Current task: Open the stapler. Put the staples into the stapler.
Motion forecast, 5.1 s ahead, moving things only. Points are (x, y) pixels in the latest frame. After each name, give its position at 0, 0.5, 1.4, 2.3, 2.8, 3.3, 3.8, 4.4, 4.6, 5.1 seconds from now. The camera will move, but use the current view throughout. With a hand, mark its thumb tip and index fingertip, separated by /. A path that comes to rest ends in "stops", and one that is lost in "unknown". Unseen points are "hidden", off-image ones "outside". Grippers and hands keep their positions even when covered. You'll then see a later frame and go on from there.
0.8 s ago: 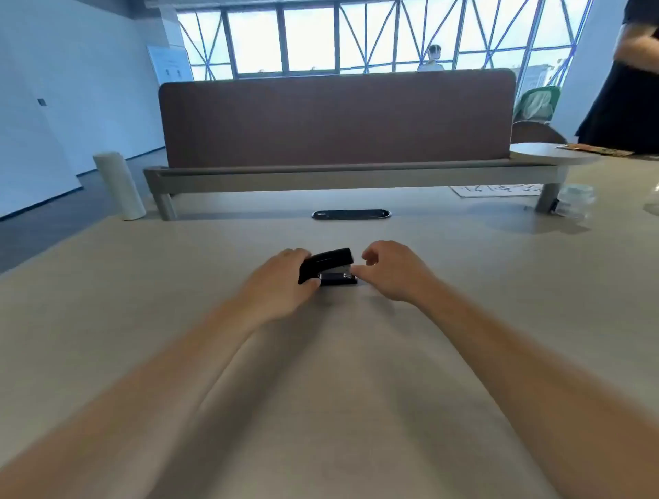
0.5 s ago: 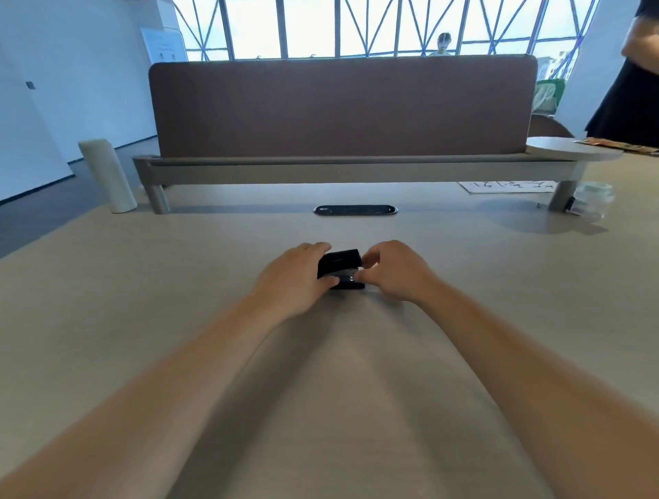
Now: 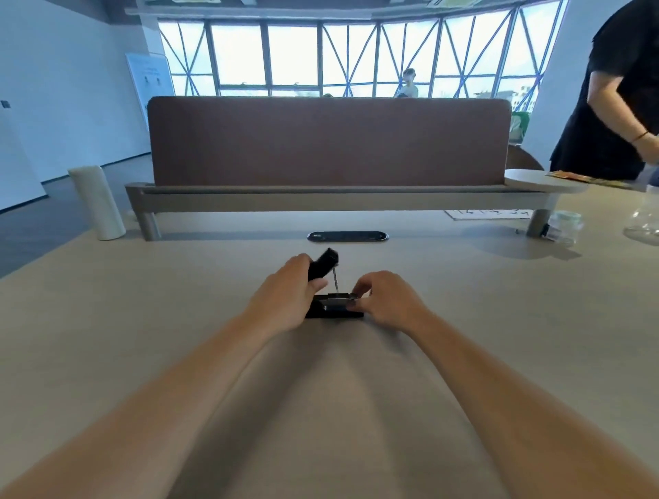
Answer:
black stapler: (334, 300) (302, 307) (328, 306) (320, 308) (315, 308) (317, 309) (319, 308) (324, 309) (324, 308) (307, 307)
silver strip of staples: hidden hidden (387, 313) (328, 292) (323, 295) (323, 298) (331, 297) (334, 299) (333, 298) hidden
left hand: (324, 274)/(310, 275) (256, 275)/(240, 260) (331, 295)/(325, 273) (310, 288)/(313, 273) (305, 290)/(315, 278) (308, 293)/(317, 280) (309, 295)/(316, 293) (314, 300)/(319, 301) (315, 297)/(317, 296) (259, 284)/(254, 279)
right hand: (347, 302)/(352, 296) (344, 304)/(348, 297) (383, 294)/(392, 293) (329, 287)/(334, 287) (326, 291)/(330, 289) (324, 296)/(330, 293) (337, 296)/(338, 289) (341, 302)/(340, 294) stops

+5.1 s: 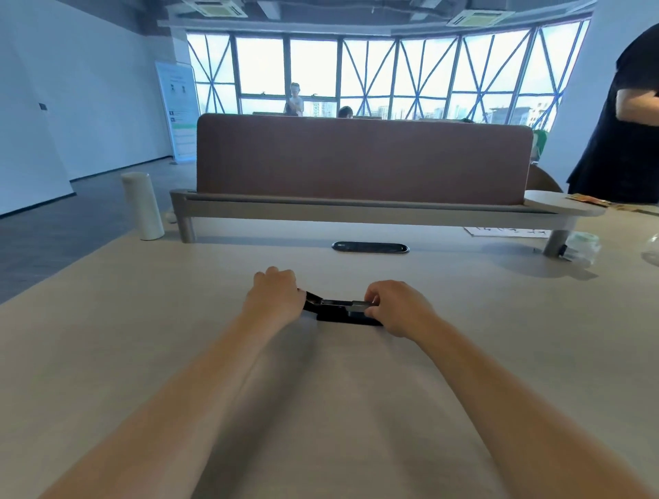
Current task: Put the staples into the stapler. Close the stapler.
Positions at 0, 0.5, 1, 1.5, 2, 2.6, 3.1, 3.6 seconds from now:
black stapler: (338, 311) (348, 310) (370, 307) (367, 309) (350, 312) (229, 274) (198, 253) (200, 249)
left hand: (296, 287)/(290, 283) (346, 263)/(348, 241) (371, 302)/(373, 293) (362, 308)/(370, 302) (332, 320)/(331, 295) (200, 285)/(206, 280) (170, 259)/(181, 253) (174, 257)/(186, 247)
right hand: (367, 310)/(366, 303) (365, 311)/(368, 305) (374, 316)/(394, 316) (373, 314)/(387, 316) (365, 319)/(374, 318) (249, 274)/(256, 275) (217, 255)/(221, 257) (217, 253)/(223, 257)

